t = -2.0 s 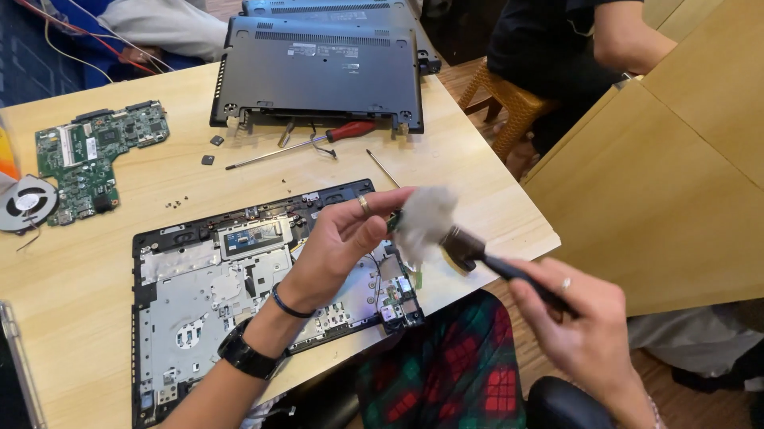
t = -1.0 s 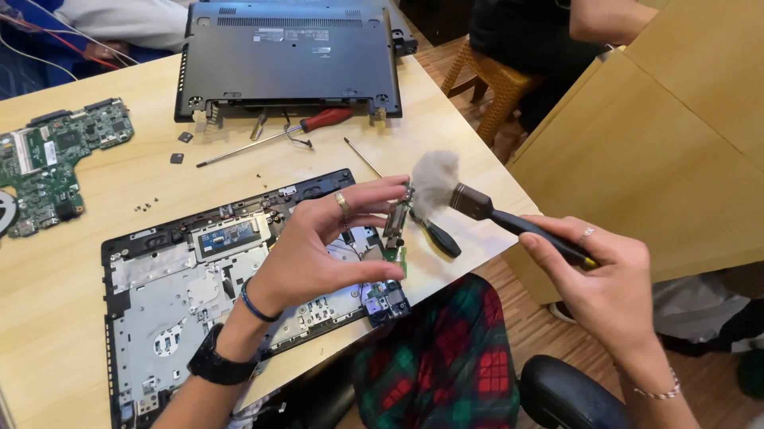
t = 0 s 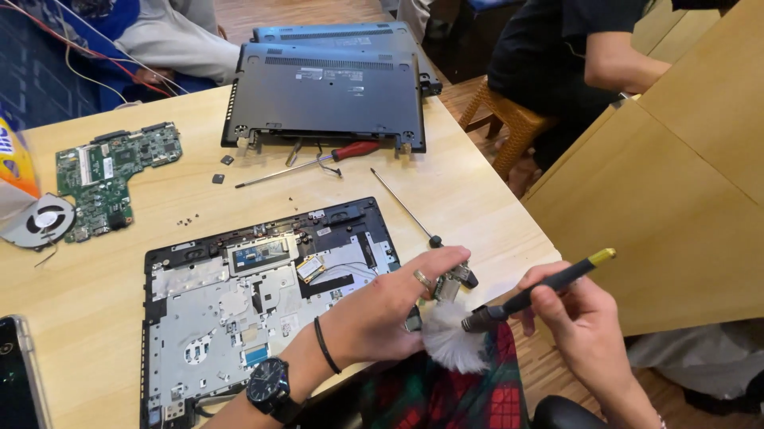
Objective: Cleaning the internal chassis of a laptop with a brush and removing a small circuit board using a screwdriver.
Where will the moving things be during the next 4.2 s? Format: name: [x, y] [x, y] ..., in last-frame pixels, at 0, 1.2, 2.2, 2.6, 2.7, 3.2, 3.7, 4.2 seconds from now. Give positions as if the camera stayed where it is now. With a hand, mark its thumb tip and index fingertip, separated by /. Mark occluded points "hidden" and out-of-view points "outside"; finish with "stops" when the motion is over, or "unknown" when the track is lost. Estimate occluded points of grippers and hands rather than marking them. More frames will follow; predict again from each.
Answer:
black-handled brush with white bristles: [511, 306] [577, 311] [586, 307] [570, 323] [581, 310] [568, 315] [578, 310] [565, 305]
small green circuit board: [444, 290] [457, 323] [461, 303] [461, 298] [458, 303] [454, 308] [455, 304] [456, 288]
left hand: [448, 329]/[465, 256] [461, 369]/[479, 270] [465, 358]/[471, 267] [465, 354]/[475, 268] [467, 356]/[474, 268] [464, 356]/[468, 263] [463, 360]/[458, 285] [461, 353]/[468, 268]
right hand: [537, 292]/[523, 293] [503, 307]/[500, 302] [513, 304]/[509, 295] [496, 316]/[491, 302] [498, 308]/[495, 295] [487, 307]/[485, 295] [491, 298]/[492, 287] [485, 317]/[481, 308]

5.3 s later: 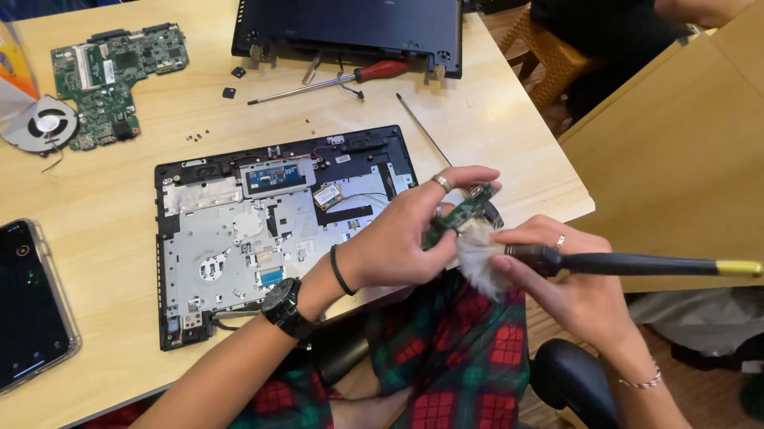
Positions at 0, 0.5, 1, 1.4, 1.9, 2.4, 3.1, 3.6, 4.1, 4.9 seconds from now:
black-handled brush with white bristles: [587, 262] [605, 246] [528, 295] [531, 308] [578, 289] [613, 288] [579, 317] [602, 307] [564, 315] [501, 346]
small green circuit board: [463, 212] [481, 197] [484, 201] [481, 223] [493, 199] [505, 214] [491, 202] [497, 210] [505, 224] [484, 211]
left hand: [457, 234]/[496, 174] [464, 211]/[461, 217] [465, 210]/[455, 223] [462, 211]/[457, 220] [464, 205]/[470, 207] [477, 217]/[485, 215] [476, 228]/[477, 220] [476, 242]/[478, 234] [473, 247]/[477, 241] [466, 223]/[467, 220]
right hand: [499, 255]/[496, 235] [514, 221]/[524, 198] [461, 263]/[465, 241] [477, 264]/[485, 240] [505, 242]/[519, 224] [544, 240]/[566, 225] [508, 263]/[522, 245] [520, 260]/[528, 242] [513, 271]/[523, 257] [461, 293]/[460, 279]

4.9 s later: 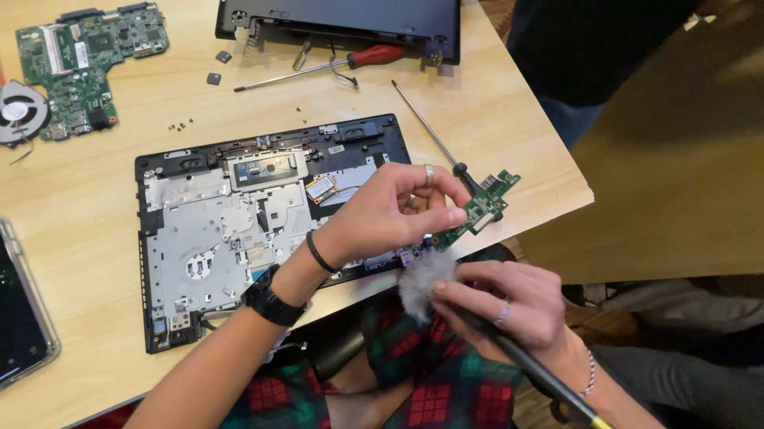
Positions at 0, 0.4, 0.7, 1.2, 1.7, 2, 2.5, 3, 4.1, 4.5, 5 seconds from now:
black-handled brush with white bristles: [501, 342] [567, 298] [604, 286] [611, 279] [634, 279] [505, 328] [510, 325] [514, 327] [633, 282] [600, 294] [631, 292]
right hand: [459, 288]/[459, 274] [512, 253]/[527, 236] [543, 233]/[558, 218] [559, 224]/[580, 211] [571, 217]/[593, 203] [455, 281]/[462, 263] [456, 282]/[464, 262] [456, 287]/[464, 266] [570, 220]/[589, 208] [541, 238]/[560, 223] [568, 230]/[590, 215]

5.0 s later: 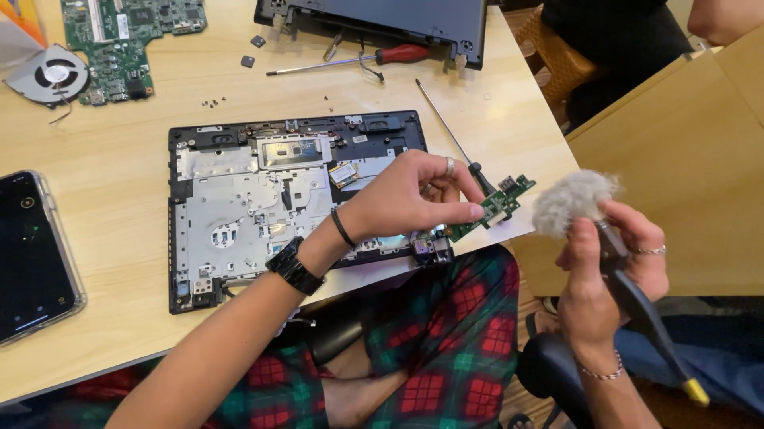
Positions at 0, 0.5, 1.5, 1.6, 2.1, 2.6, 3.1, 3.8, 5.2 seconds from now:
black-handled brush with white bristles: [621, 284] [616, 288] [550, 299] [530, 302] [567, 290] [561, 291] [558, 284] [560, 282] [500, 311]
small green circuit board: [498, 204] [498, 202] [501, 197] [498, 196] [499, 197] [503, 198] [500, 195] [495, 193] [485, 173]
left hand: [482, 213]/[479, 209] [479, 212]/[473, 210] [478, 213]/[470, 212] [476, 210]/[467, 210] [476, 213]/[467, 214] [475, 215]/[472, 214] [479, 208]/[477, 204] [477, 209]/[472, 208] [472, 184]/[465, 182]
right hand: [568, 224]/[589, 212] [557, 227]/[579, 216] [500, 254]/[511, 237] [484, 260]/[493, 241] [518, 242]/[533, 224] [505, 251]/[518, 232] [510, 242]/[527, 224] [511, 239]/[524, 221] [440, 369]/[467, 282]

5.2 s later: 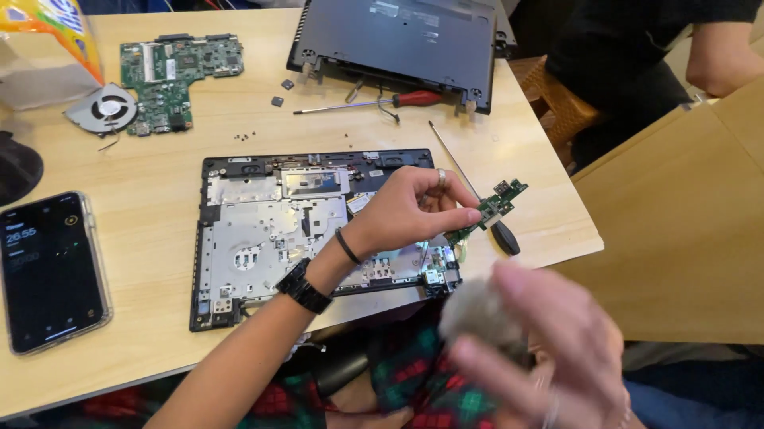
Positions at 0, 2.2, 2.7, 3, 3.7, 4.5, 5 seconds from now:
black-handled brush with white bristles: [507, 340] [593, 190] [565, 186] [604, 222] [391, 126] [397, 125] [271, 105]
small green circuit board: [493, 207] [505, 174] stops
open laptop chassis with silver plate: [320, 236] [320, 236] [320, 236] [326, 229] [332, 223] [326, 220] [330, 217]
right hand: [449, 396]/[476, 310] [536, 171]/[535, 173] [547, 174]/[545, 203] [624, 181]/[569, 200] [369, 110]/[390, 153] [391, 117]/[401, 156] [242, 89]/[285, 127]

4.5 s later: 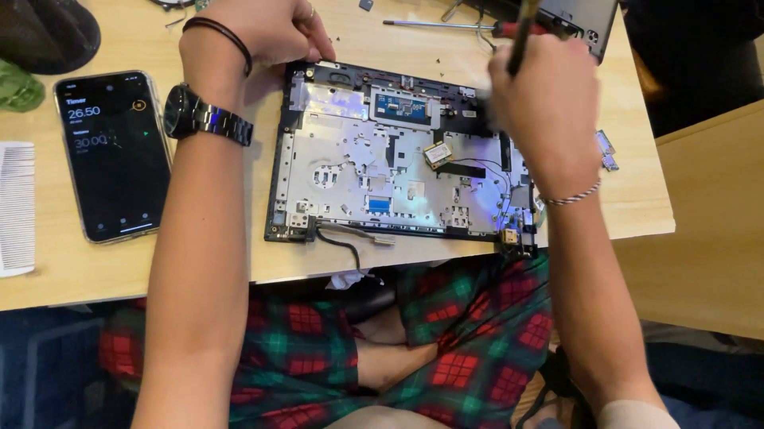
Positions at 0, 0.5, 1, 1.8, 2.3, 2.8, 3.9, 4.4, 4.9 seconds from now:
black-handled brush with white bristles: [513, 62] [388, 10] [341, 75] [334, 88] [336, 130] [353, 105] [330, 181] [348, 135] [360, 148]
left hand: [316, 55]/[335, 67] [300, 39]/[326, 52] [312, 55]/[327, 55] [287, 56]/[325, 41] unknown
right hand: [508, 51]/[507, 100] outside/[399, 41] [310, 83]/[325, 79] [301, 116]/[306, 104] [305, 163]/[297, 154] [311, 143]/[307, 135] [303, 241]/[285, 233] [307, 188]/[289, 168] [344, 196]/[345, 202]

